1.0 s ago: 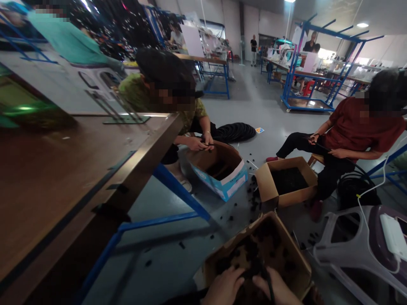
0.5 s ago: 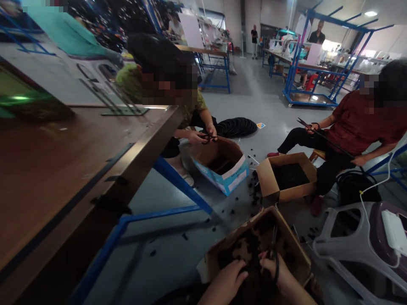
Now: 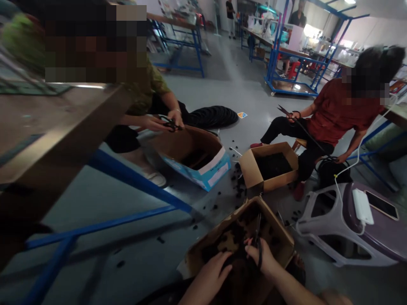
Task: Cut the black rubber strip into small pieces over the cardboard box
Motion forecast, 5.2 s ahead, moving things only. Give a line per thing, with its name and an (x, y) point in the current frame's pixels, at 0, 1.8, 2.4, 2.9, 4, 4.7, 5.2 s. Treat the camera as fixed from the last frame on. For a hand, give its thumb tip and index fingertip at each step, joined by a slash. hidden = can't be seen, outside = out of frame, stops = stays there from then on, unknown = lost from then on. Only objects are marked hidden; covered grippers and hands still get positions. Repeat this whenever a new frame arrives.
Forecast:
long black rubber strip: (167, 291) (236, 251) (167, 293) (157, 290) (158, 293) (155, 293) outside
left hand: (229, 265)/(235, 256) (229, 249)/(227, 266) (233, 255)/(231, 258) (232, 256)/(232, 254) (238, 254)/(237, 253) (234, 258)/(228, 264) (223, 245)/(214, 252)
right hand: (244, 246)/(248, 247) (239, 254)/(244, 251) (239, 251)/(244, 250) (239, 250)/(239, 246) (240, 248)/(238, 248) (240, 246)/(238, 246) (242, 255)/(245, 254)

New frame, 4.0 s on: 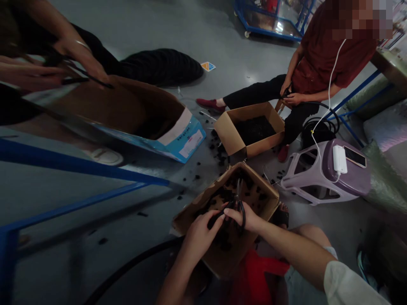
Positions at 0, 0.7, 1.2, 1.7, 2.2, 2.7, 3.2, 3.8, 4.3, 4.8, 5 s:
black-handled scissors: (239, 202) (239, 200) (238, 201) (236, 212) (236, 209) (232, 212) (233, 216) stops
long black rubber strip: (130, 265) (129, 265) (91, 288) outside outside outside outside outside outside outside outside
left hand: (222, 215)/(222, 214) (219, 218)/(214, 223) (203, 210)/(196, 217) (197, 213)/(198, 202) (202, 217)/(209, 208) (197, 220)/(204, 213) (196, 223)/(206, 218) (196, 225)/(208, 218) (197, 225)/(207, 218) (199, 223)/(202, 212) (206, 224)/(208, 215)
right hand: (223, 210)/(222, 210) (223, 208)/(221, 208) (228, 214)/(231, 212) (232, 224)/(231, 217) (224, 217)/(236, 220) (222, 224)/(237, 231) (221, 224)/(236, 234) (219, 222)/(230, 230) (221, 222)/(235, 229) (221, 220)/(231, 226) (221, 223)/(235, 228)

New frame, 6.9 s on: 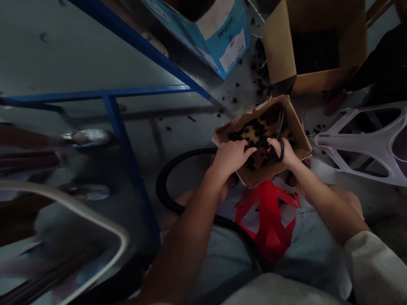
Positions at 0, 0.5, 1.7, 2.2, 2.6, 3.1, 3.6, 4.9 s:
black-handled scissors: (280, 138) (271, 149) (268, 148) (269, 147) (267, 150) (269, 150) stops
long black rubber strip: (162, 186) (147, 180) (151, 184) (150, 184) (149, 184) (150, 184) (147, 185) (150, 185)
left hand: (254, 147)/(248, 151) (242, 132)/(236, 135) (249, 142)/(245, 141) (247, 143)/(245, 141) (246, 145)/(245, 142) stops
right hand: (267, 137)/(268, 144) (260, 153)/(265, 154) (255, 151)/(264, 158) (258, 145)/(263, 158) (255, 152)/(260, 160) (255, 152)/(263, 160) (255, 153)/(263, 164) (257, 145)/(259, 163)

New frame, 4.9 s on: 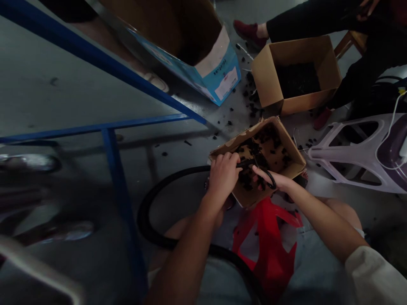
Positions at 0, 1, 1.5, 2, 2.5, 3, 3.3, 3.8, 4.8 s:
long black rubber strip: (143, 219) (148, 220) (148, 219) (148, 221) (148, 222) (151, 223) (151, 221) (153, 221) (155, 222)
right hand: (252, 165)/(255, 182) (252, 164)/(258, 178) (248, 172)/(255, 179) (248, 174)/(262, 181) (247, 173)/(259, 184) (248, 173)/(259, 183) (249, 170)/(258, 180) (249, 171)/(258, 180) (249, 174)/(256, 182)

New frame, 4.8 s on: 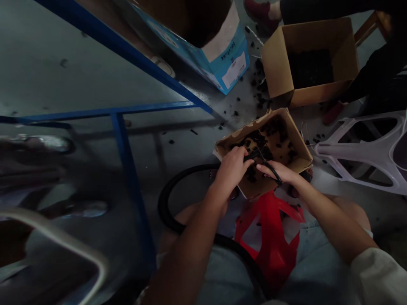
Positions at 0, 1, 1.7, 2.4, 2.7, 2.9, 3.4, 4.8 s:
black-handled scissors: (268, 165) (271, 161) (279, 151) (272, 157) (268, 164) (267, 163) (267, 168) (271, 160)
long black rubber strip: (163, 208) (159, 207) (173, 205) (168, 197) (167, 198) (168, 198) (172, 199) (181, 203)
left hand: (250, 160)/(247, 158) (247, 158)/(242, 159) (254, 164)/(252, 159) (238, 146)/(231, 150) (236, 143)/(229, 147) (237, 144)/(229, 147) (235, 146)/(226, 144) (251, 156)/(247, 153)
right hand: (255, 166)/(262, 175) (259, 162)/(268, 175) (266, 151)/(267, 158) (262, 159)/(266, 165) (256, 166)/(263, 172) (256, 166)/(263, 173) (255, 171)/(263, 176) (260, 161)/(261, 165)

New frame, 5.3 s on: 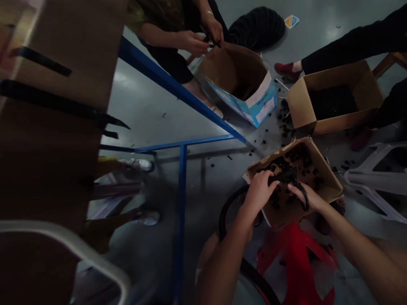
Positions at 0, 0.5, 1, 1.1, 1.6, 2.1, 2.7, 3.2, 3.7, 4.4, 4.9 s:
black-handled scissors: (298, 185) (299, 185) (296, 188) (296, 188) (296, 187) (296, 186) (296, 183) (304, 195) (357, 284) (311, 279) (320, 278)
long black rubber strip: (223, 225) (219, 223) (221, 223) (222, 223) (219, 224) (217, 220) (221, 210) (225, 217) outside outside outside
left hand: (276, 180)/(275, 177) (276, 177)/(273, 186) (273, 175)/(270, 174) (273, 177)/(270, 175) (274, 175)/(272, 176) (272, 176)/(269, 182) (274, 176)/(273, 178) (279, 185)/(277, 184) (272, 265)/(265, 248) (268, 274)/(267, 255) (268, 277)/(268, 256)
right hand: (288, 185)/(288, 189) (289, 186)/(294, 189) (287, 189)/(292, 193) (287, 189)/(292, 194) (287, 187)/(290, 191) (287, 186)/(287, 189) (289, 183)/(284, 183) (295, 199)/(294, 199) outside/(322, 270) (297, 284)/(309, 281) (302, 274)/(301, 276)

